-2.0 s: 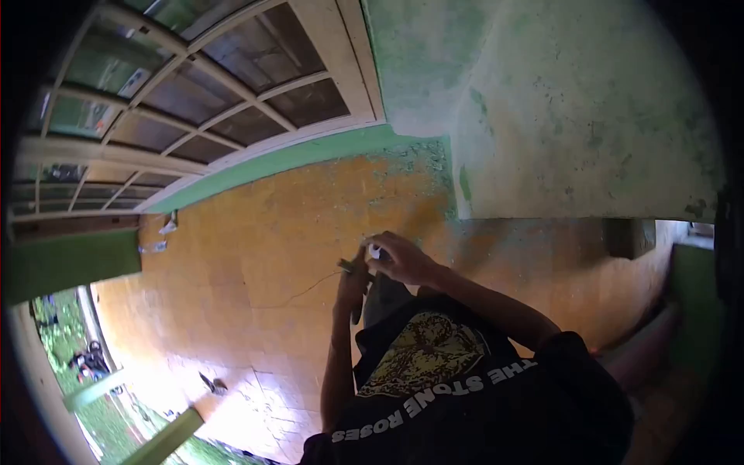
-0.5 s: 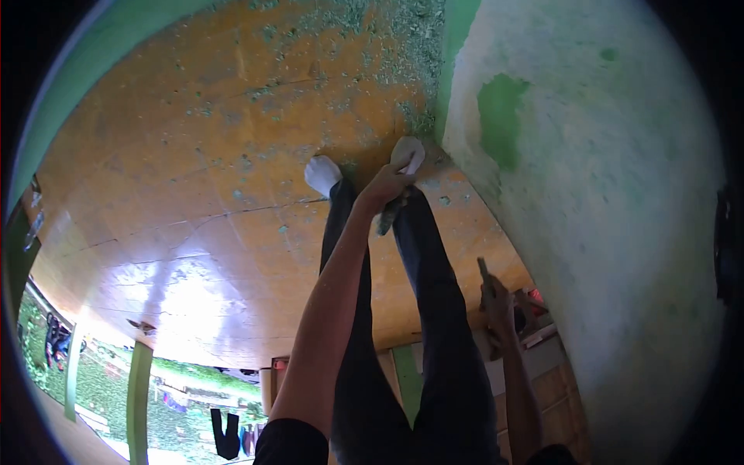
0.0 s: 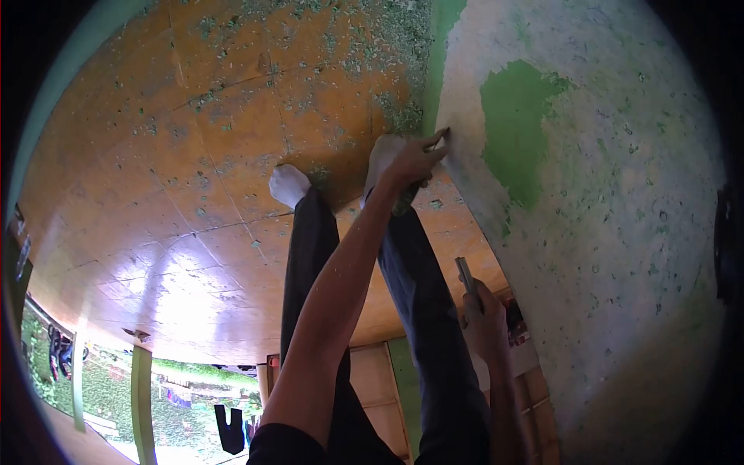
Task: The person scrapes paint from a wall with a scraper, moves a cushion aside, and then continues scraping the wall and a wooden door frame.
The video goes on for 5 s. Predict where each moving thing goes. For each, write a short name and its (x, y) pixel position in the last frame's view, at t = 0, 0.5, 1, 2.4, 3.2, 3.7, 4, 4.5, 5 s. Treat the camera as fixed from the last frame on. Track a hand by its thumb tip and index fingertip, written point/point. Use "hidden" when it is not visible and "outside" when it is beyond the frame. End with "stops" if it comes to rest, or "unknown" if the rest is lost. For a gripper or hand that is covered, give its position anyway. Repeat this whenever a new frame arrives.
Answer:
paint scraper with dark handle: (416, 177) (415, 172) (421, 164) (423, 148) (427, 115) (419, 89) (420, 86) (430, 87) (430, 59)
folded grey sandpaper: (467, 279) (502, 302) (495, 328) (482, 242) (479, 243) (475, 244) (473, 243) (476, 242) (476, 233)
left hand: (445, 153)/(443, 131) (443, 147)/(440, 130) (438, 140)/(438, 122) (444, 117)/(442, 103) (450, 87)/(453, 76) (441, 72)/(447, 64) (442, 68)/(446, 59) (451, 56)/(451, 42) (449, 38)/(450, 26)
right hand: (467, 298)/(464, 285) (498, 317)/(492, 303) (474, 342)/(472, 321) (467, 257)/(455, 239) (465, 257)/(457, 240) (463, 256)/(454, 242) (463, 255)/(452, 238) (465, 254)/(456, 239) (464, 246)/(454, 230)

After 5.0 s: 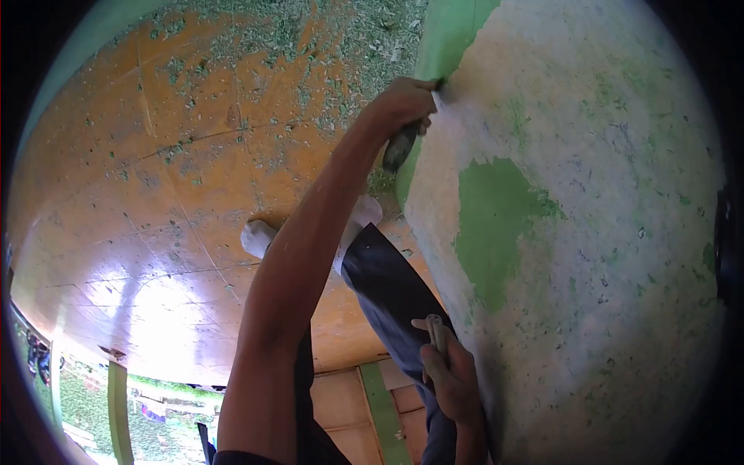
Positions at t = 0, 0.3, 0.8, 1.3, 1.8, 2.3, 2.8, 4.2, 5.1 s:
paint scraper with dark handle: (410, 129) (411, 133) (412, 140) (424, 140) (426, 143) (436, 128) (430, 118) (428, 100) (427, 144)
left hand: (434, 107)/(437, 87) (437, 111)/(442, 89) (444, 116)/(448, 92) (459, 104)/(461, 81) (458, 112)/(460, 79) (459, 121)/(443, 76) (448, 126)/(452, 77) (434, 117)/(451, 70) (431, 153)/(453, 100)

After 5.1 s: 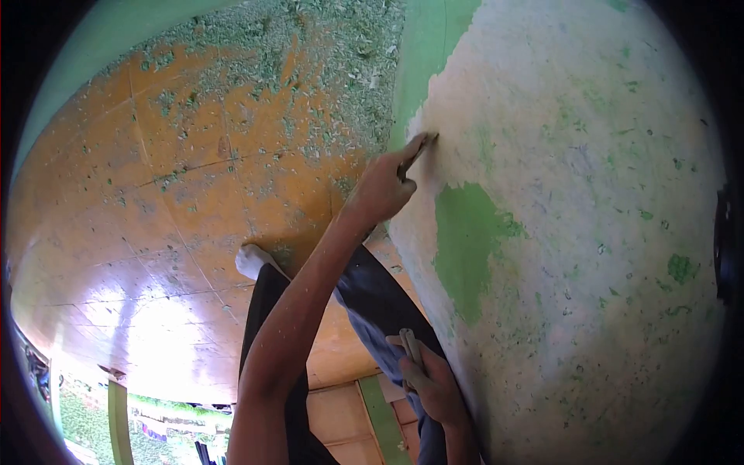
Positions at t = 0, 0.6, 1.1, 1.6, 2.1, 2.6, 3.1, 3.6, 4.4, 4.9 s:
paint scraper with dark handle: (403, 171) (411, 79) (416, 104) (383, 133) (191, 398) (227, 447) (202, 427) (285, 313) (407, 132) (402, 129)
folded grey sandpaper: (410, 346) (402, 351) (403, 350) (396, 352) (357, 379) outside outside (273, 322) (359, 160) (399, 97)
left hand: (407, 180)/(426, 127) (414, 102)/(428, 53) (420, 125)/(431, 75) (369, 148)/(394, 120) (197, 387)/(188, 368) (227, 451)/(201, 397) (206, 416)/(208, 372) (257, 307)/(285, 253) (421, 120)/(433, 117) (419, 117)/(436, 110)
right hand: (402, 359)/(392, 342) (397, 362)/(387, 347) (395, 364)/(388, 349) (392, 366)/(383, 351) (360, 382)/(352, 374) outside/(241, 459) outside/(221, 445) (280, 362)/(300, 282) (397, 137)/(405, 114) (399, 134)/(410, 112)

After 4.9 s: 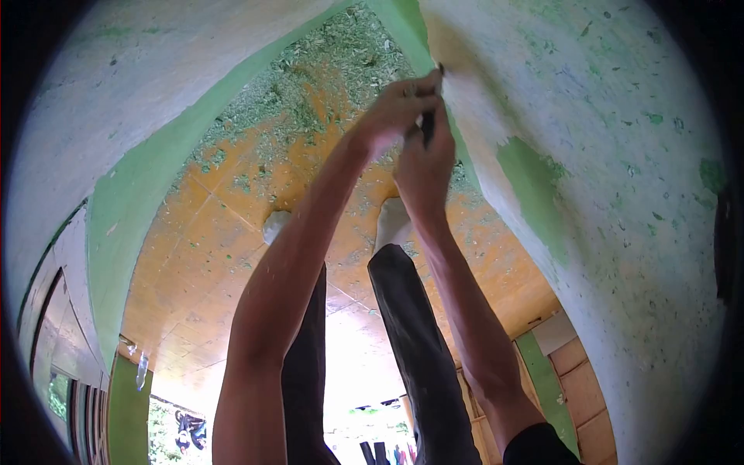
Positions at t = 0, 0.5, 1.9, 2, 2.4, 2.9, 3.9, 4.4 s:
paint scraper with dark handle: (429, 119) (417, 104) (421, 94) (411, 84) (428, 124) (447, 124) (411, 76) (428, 83)
folded grey sandpaper: (412, 92) (403, 80) (410, 71) (411, 71) (434, 99) hidden hidden hidden
left hand: (437, 101)/(449, 82) (430, 98)/(441, 85) (420, 82)/(435, 43) (404, 85)/(424, 46) (426, 105)/(442, 74) (446, 104)/(448, 61) (405, 52)/(413, 26) (425, 65)/(436, 33)
right hand: (427, 127)/(425, 102) (403, 118)/(406, 90) (389, 108)/(419, 78) (367, 101)/(406, 75) (401, 132)/(419, 108) (422, 128)/(437, 102) (384, 71)/(407, 44) (393, 82)/(428, 50)

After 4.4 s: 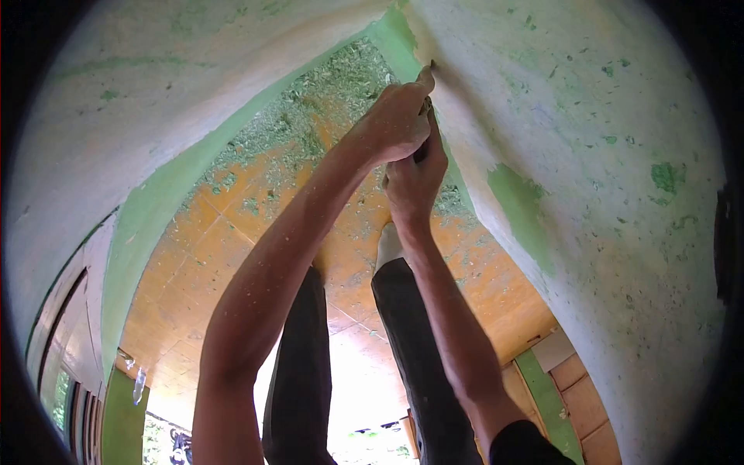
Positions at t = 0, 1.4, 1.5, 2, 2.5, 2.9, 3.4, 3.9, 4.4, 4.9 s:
paint scraper with dark handle: (425, 120) (398, 101) (418, 109) (403, 93) (385, 71) (421, 91) (398, 75) (428, 109) (429, 128) (415, 113)
folded grey sandpaper: hidden hidden (419, 82) (403, 63) (386, 46) hidden hidden hidden hidden hidden
left hand: (423, 103)/(433, 73) (392, 70)/(398, 64) (414, 80)/(421, 73) (403, 68)/(407, 61) (389, 49)/(395, 42) (417, 80)/(426, 35) (396, 62)/(400, 25) (424, 78)/(420, 75) (426, 101)/(425, 93) (410, 101)/(412, 93)
right hand: (396, 119)/(426, 90) (367, 101)/(398, 71) (382, 112)/(408, 83) (369, 90)/(392, 61) (350, 79)/(376, 52) (375, 99)/(399, 74) (360, 95)/(377, 72) (399, 111)/(411, 87) (402, 138)/(417, 110) (392, 124)/(399, 105)

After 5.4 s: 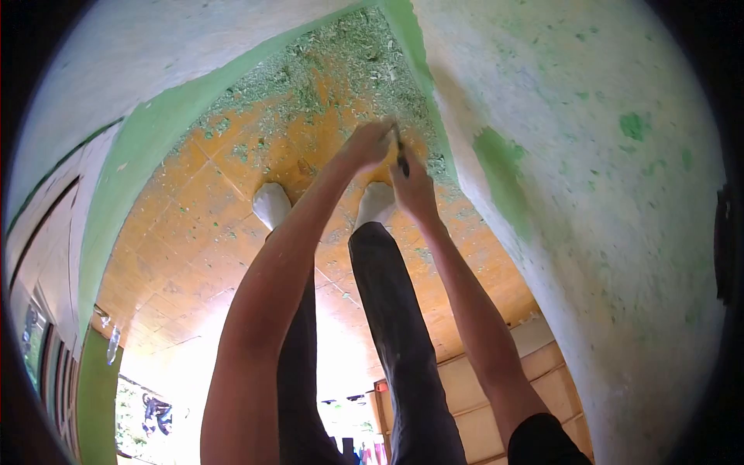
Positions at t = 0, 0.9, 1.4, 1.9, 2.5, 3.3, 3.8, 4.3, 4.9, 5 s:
paint scraper with dark handle: (400, 151) hidden hidden hidden (360, 236) (415, 78) (442, 95) (439, 105) (425, 82) (411, 68)
folded grey sandpaper: (385, 135) (308, 281) (334, 269) (342, 263) (357, 219) (439, 181) (437, 135) hidden hidden hidden
left hand: (391, 135)/(394, 123) (310, 279)/(312, 270) (334, 268)/(335, 257) (341, 257)/(342, 247) (344, 210)/(351, 198) (424, 70)/(406, 41) (431, 53)/(415, 47) (434, 50)/(435, 55) (422, 30)/(428, 47) (413, 23)/(420, 38)
right hand: (395, 164)/(403, 146) (449, 85)/(435, 74) (442, 36)/(437, 29) (409, 28)/(409, 26) (362, 247)/(352, 241) (429, 197)/(426, 194) (424, 152)/(423, 152) (413, 142)/(412, 138) (408, 148)/(408, 150) (405, 150)/(405, 151)

